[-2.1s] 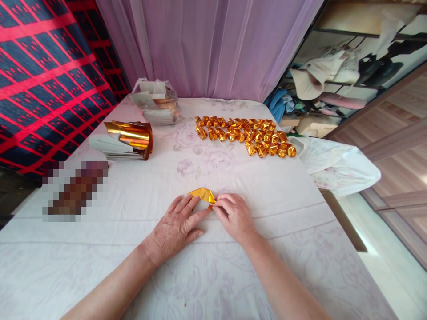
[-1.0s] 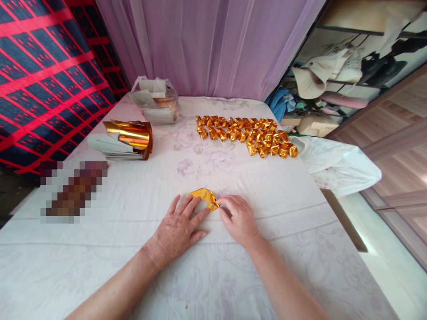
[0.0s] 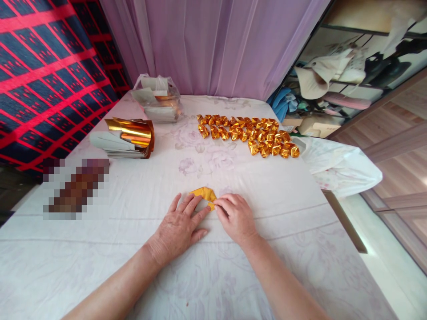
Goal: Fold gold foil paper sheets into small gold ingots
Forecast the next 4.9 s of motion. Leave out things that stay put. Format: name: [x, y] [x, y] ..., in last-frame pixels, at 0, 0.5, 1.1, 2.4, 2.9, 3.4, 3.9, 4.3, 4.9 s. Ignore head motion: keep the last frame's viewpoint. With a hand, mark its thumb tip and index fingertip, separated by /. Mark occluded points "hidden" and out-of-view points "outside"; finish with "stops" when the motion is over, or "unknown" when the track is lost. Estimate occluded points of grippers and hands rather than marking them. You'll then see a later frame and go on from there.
left hand: [207, 230]/[210, 208] [207, 230]/[210, 208] [206, 231]/[212, 209] [196, 224]/[205, 214] [187, 208]/[195, 198] [187, 205]/[190, 202] [191, 211]/[193, 207] stops
right hand: [218, 205]/[213, 204] [215, 206]/[214, 204] [220, 204]/[214, 203] [218, 203]/[213, 203] [219, 204]/[215, 204] [217, 211]/[211, 208] [212, 213]/[206, 207] [211, 214]/[206, 207] [214, 208]/[208, 207]

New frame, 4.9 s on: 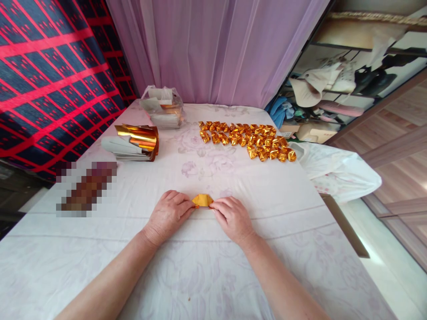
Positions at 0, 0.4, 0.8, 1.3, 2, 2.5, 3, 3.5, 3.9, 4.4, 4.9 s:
left hand: [194, 207]/[195, 206] [193, 204]/[193, 204] [192, 201]/[191, 204] [191, 203]/[198, 198] [191, 201]/[198, 197] [195, 201]/[198, 197] [191, 199]/[198, 195] [205, 200]/[197, 196] [194, 201]/[196, 196] [187, 202]/[188, 200] [185, 203]/[187, 198]
right hand: [215, 208]/[209, 208] [215, 204]/[211, 204] [214, 202]/[212, 202] [215, 201]/[213, 199] [206, 200]/[212, 201] [216, 200]/[215, 200] [219, 201]/[213, 198] [218, 202]/[211, 200] [220, 203]/[212, 201] [218, 202]/[209, 203] [199, 198]/[201, 201]

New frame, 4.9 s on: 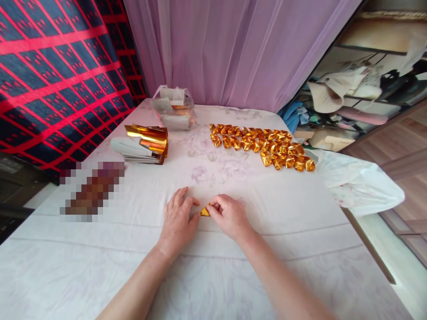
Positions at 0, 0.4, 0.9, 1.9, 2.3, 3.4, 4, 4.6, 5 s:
folded gold foil paper: [206, 212] [206, 211] [206, 212] [219, 218] [221, 221] [216, 210] [211, 206] [208, 208] [210, 209]
left hand: [194, 212]/[197, 205] [192, 213]/[195, 202] [190, 215]/[196, 203] [217, 231]/[218, 222] [222, 237]/[224, 215] [206, 216]/[213, 210] [196, 210]/[197, 208] [194, 212]/[195, 210] [197, 211]/[195, 214]
right hand: [210, 207]/[211, 210] [207, 207]/[212, 209] [213, 201]/[212, 204] [230, 208]/[221, 206] [234, 213]/[220, 207] [228, 210]/[222, 208] stops

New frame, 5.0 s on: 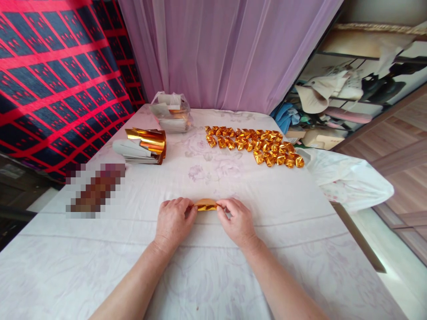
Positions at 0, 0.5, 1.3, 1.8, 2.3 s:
right hand: [222, 206]/[217, 205] [221, 207]/[219, 213] [221, 209]/[220, 218] stops

